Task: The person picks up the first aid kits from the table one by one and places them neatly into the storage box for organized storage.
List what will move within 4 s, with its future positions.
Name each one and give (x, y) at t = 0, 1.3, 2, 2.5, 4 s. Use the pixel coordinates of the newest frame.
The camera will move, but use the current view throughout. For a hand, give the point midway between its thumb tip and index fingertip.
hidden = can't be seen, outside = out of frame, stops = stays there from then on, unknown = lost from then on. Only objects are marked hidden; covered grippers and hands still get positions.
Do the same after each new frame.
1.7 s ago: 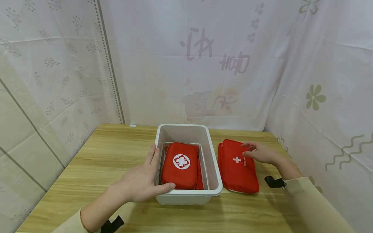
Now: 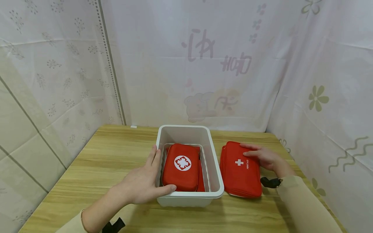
red first aid pouch with white cross and FIRST AID text: (241, 169) (240, 166) (247, 163) (252, 157) (231, 143)
right hand: (248, 149) (252, 147) (263, 142) (270, 136) (249, 121)

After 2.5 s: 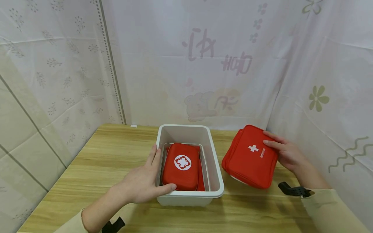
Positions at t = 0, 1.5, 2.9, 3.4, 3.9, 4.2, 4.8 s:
red first aid pouch with white cross and FIRST AID text: (252, 157) (231, 143) (190, 147) (183, 153) (181, 159) stops
right hand: (270, 136) (249, 121) (202, 118) (191, 125) (188, 135) (188, 137) (192, 136)

